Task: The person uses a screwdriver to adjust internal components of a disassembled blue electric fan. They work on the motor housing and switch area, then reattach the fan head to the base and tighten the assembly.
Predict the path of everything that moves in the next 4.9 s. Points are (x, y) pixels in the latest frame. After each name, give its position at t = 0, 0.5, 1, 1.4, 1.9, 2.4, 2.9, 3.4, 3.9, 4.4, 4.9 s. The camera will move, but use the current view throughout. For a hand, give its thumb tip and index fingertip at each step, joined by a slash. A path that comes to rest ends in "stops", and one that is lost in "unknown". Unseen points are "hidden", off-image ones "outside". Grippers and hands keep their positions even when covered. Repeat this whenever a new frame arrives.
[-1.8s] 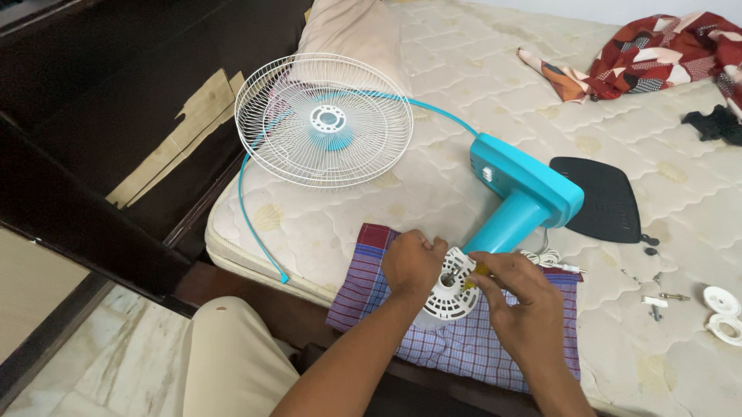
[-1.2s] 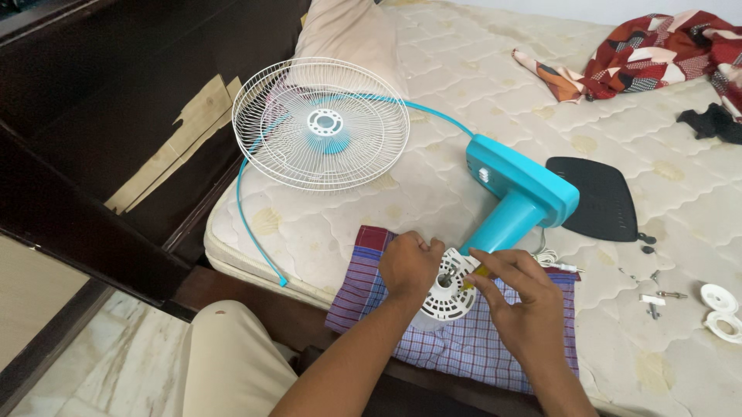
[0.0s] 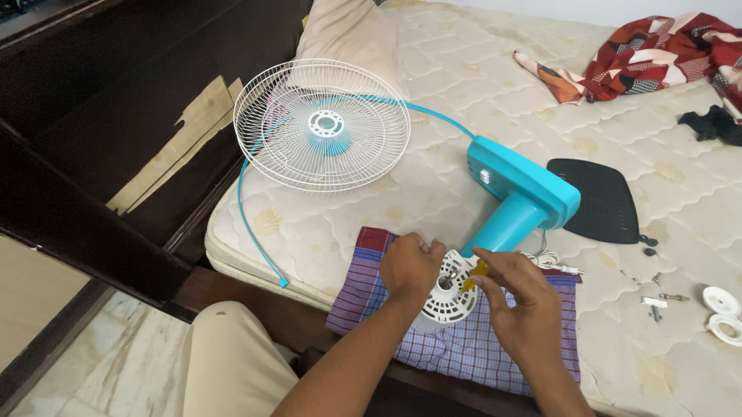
left hand: (439, 244)/(426, 257) (439, 243)/(427, 259) (439, 244)/(426, 260) (441, 246)/(429, 261) (441, 247)/(429, 262) (442, 248)/(430, 263) (440, 247)/(429, 262) (445, 233)/(435, 256) (468, 306)/(461, 281) (462, 301)/(455, 286) (460, 290)/(454, 275)
right hand: (473, 281)/(473, 250) (472, 281)/(473, 253) (494, 275)/(499, 247) (501, 269)/(505, 247) (493, 271)/(500, 247) (484, 273)/(490, 248) (484, 272)/(488, 248) (486, 273)/(491, 249) (494, 272)/(497, 252) (489, 280)/(495, 249) (487, 274)/(491, 249)

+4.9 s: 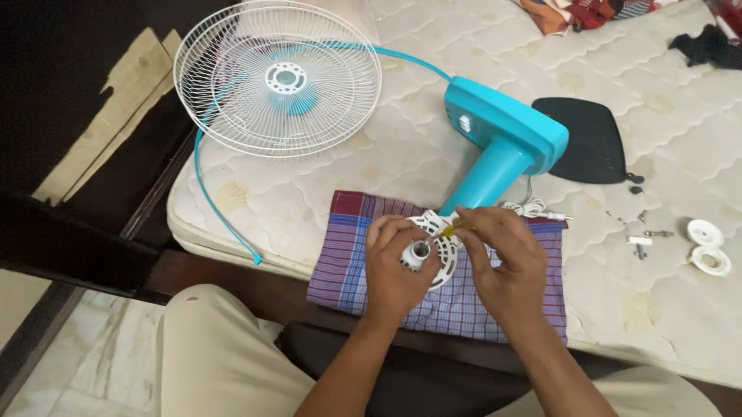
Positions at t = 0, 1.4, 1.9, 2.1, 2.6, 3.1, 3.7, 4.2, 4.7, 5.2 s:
yellow-handled screwdriver: (444, 232) (465, 213) (462, 196) (459, 193) (453, 190) (446, 189) stops
blue fan body with white motor housing: (489, 174) (494, 172) (503, 160) (504, 154) (501, 154) stops
left hand: (433, 250)/(426, 235) (446, 216)/(430, 223) (444, 202)/(431, 204) (418, 175)/(423, 198) (423, 161)/(416, 168) (423, 166)/(416, 174) stops
right hand: (459, 232)/(460, 205) (472, 217)/(480, 184) (470, 198)/(481, 164) (463, 194)/(472, 164) (458, 188)/(475, 154) (449, 186)/(457, 153) (458, 187)/(464, 156) (453, 188)/(452, 163) (444, 189)/(444, 163) (450, 187)/(447, 160)

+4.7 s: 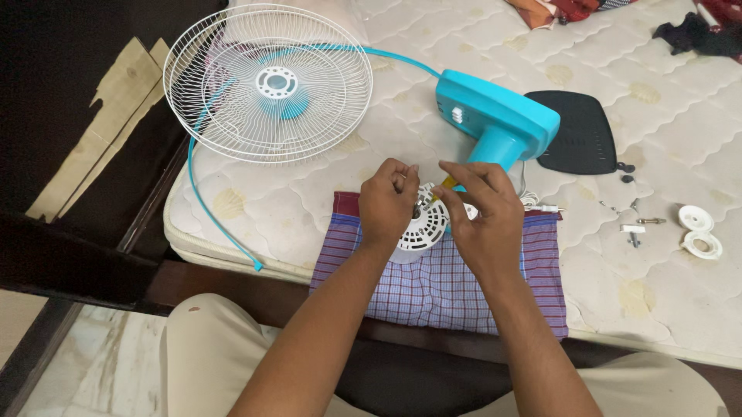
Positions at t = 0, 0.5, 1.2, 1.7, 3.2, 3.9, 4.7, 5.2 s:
right hand: (443, 189)/(441, 163) (448, 187)/(444, 160) (446, 191)/(443, 165) (475, 180)/(468, 167) (428, 212)/(428, 204) (432, 205)/(432, 196) (430, 209)/(428, 199) (430, 211)/(428, 204)

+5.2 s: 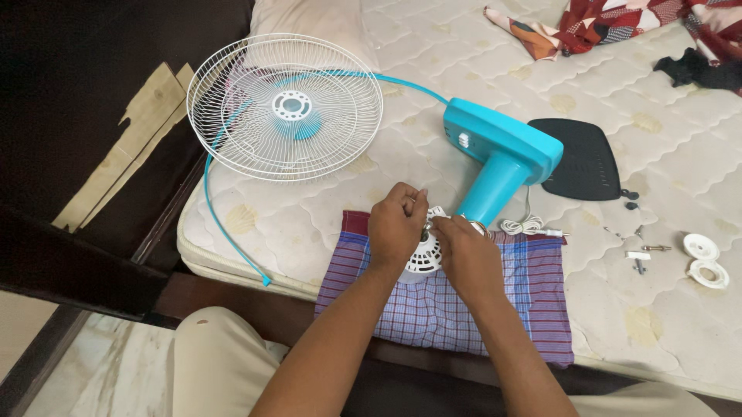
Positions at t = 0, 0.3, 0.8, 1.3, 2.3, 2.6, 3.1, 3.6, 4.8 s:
yellow-handled screwdriver: hidden hidden hidden hidden hidden hidden (483, 229) (521, 226) (638, 306)
right hand: (436, 232)/(435, 225) (440, 233)/(435, 225) (434, 231)/(435, 224) (442, 236)/(434, 223) (437, 233)/(433, 225) (441, 232)/(432, 222) (461, 220)/(464, 212) (501, 217)/(506, 204) (642, 267)/(647, 249)

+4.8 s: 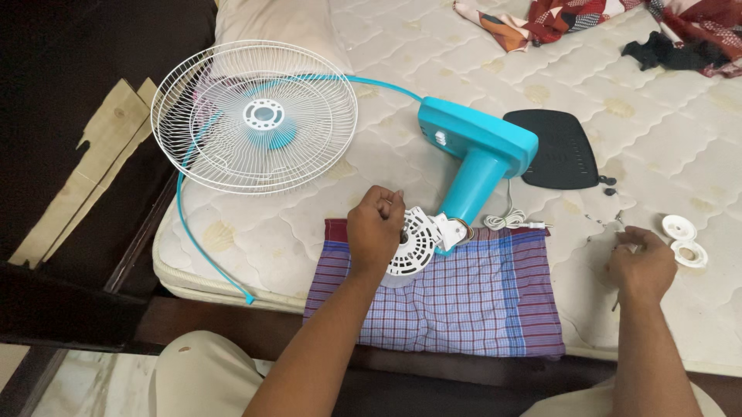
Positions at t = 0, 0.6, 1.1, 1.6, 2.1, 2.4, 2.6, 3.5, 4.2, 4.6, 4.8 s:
yellow-handled screwdriver: (619, 290) (610, 288) (606, 274) (612, 258) (596, 238) (622, 240) (639, 243) (496, 219) (441, 241) stops
right hand: (620, 252)/(624, 234) (610, 243)/(623, 231) (610, 245)/(626, 231) (610, 242)/(620, 223) (588, 243)/(598, 218) (612, 244)/(629, 221) (631, 244)/(648, 223) (493, 213)/(513, 182) (428, 247)/(455, 227) (422, 247)/(452, 229) (418, 244)/(452, 230)

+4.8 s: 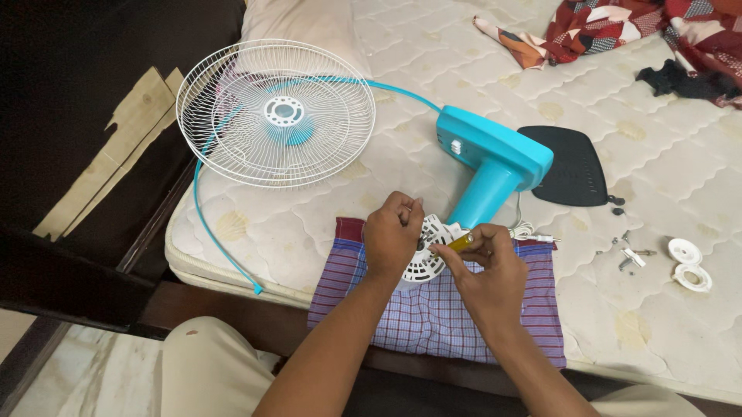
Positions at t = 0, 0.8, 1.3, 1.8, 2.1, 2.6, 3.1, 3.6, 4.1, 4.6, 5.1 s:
yellow-handled screwdriver: (456, 244) (447, 237) (441, 241) (436, 244) stops
right hand: (437, 247)/(472, 235) (432, 243)/(454, 222) (431, 251)/(431, 214) (435, 251)/(440, 216) (428, 256)/(433, 225) stops

